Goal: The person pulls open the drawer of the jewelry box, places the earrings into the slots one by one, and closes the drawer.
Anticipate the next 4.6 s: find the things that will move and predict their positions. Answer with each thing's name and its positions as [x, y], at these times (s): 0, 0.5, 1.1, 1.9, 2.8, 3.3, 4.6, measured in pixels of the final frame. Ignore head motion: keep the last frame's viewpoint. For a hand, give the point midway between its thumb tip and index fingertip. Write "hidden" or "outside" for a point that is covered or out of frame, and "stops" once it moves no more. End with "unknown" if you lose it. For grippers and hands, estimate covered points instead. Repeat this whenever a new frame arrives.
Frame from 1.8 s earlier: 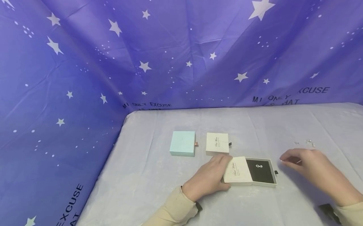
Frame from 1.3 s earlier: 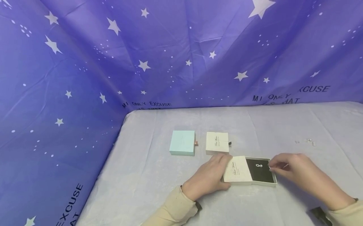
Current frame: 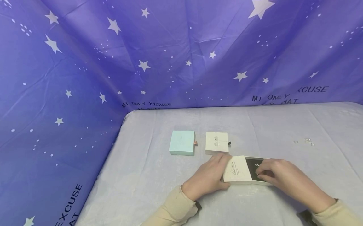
right hand: [263, 179] [262, 178] [266, 172] [280, 167] [281, 169] [281, 171] [277, 171]

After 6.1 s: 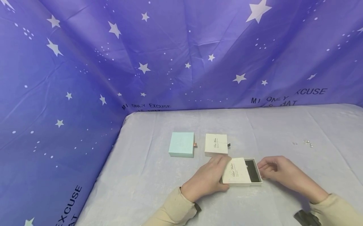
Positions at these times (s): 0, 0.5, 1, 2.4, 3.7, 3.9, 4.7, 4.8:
white drawer jewelry box: [242, 171] [241, 171] [239, 171] [236, 172] [237, 172] [242, 170] [263, 150] [264, 148]
left hand: [235, 174] [235, 174] [235, 174] [235, 174] [236, 175] [240, 172] [260, 150] [260, 149]
right hand: [264, 172] [264, 173] [260, 173] [249, 162] [244, 174] [248, 172] [268, 152] [269, 150]

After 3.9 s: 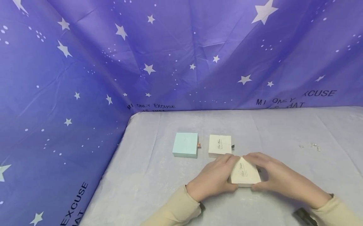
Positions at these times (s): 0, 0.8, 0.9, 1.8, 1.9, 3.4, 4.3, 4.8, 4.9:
white drawer jewelry box: [245, 172] [267, 152] [268, 151] [269, 147] stops
left hand: [244, 174] [264, 153] [264, 151] [267, 148] [267, 149] [246, 141] [228, 146] stops
right hand: [252, 174] [273, 154] [273, 153] [274, 147] [274, 147] [253, 142] [236, 146] [233, 147] [233, 147]

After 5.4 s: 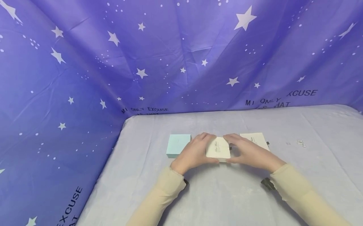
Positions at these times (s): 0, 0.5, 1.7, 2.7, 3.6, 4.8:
white drawer jewelry box: [218, 149] [220, 159] [221, 172] [222, 172] [227, 171] [233, 171]
left hand: [222, 150] [223, 160] [224, 172] stops
right hand: [229, 150] [231, 160] [234, 170] [237, 173] [252, 174] [268, 164]

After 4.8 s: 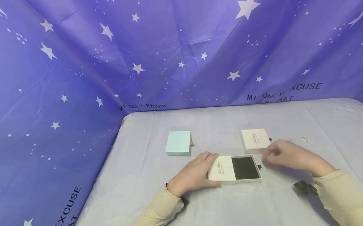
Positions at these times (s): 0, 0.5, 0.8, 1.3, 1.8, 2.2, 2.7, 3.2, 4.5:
small silver pearl earring: [304, 137] [304, 137] [304, 137] [304, 137] [304, 137] [305, 138] [305, 137] [307, 131] [268, 152]
right hand: [271, 162] [285, 145] [303, 134] [312, 133] [309, 138] [311, 139] [313, 139] [311, 132] [275, 154]

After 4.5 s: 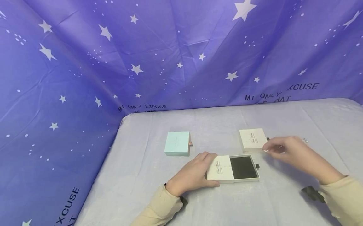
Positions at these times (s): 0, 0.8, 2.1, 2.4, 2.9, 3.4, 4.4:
small silver pearl earring: [265, 151] [250, 160] [239, 166] [236, 166] [233, 168] stops
right hand: [273, 153] [256, 163] [244, 167] [241, 168] [239, 170] stops

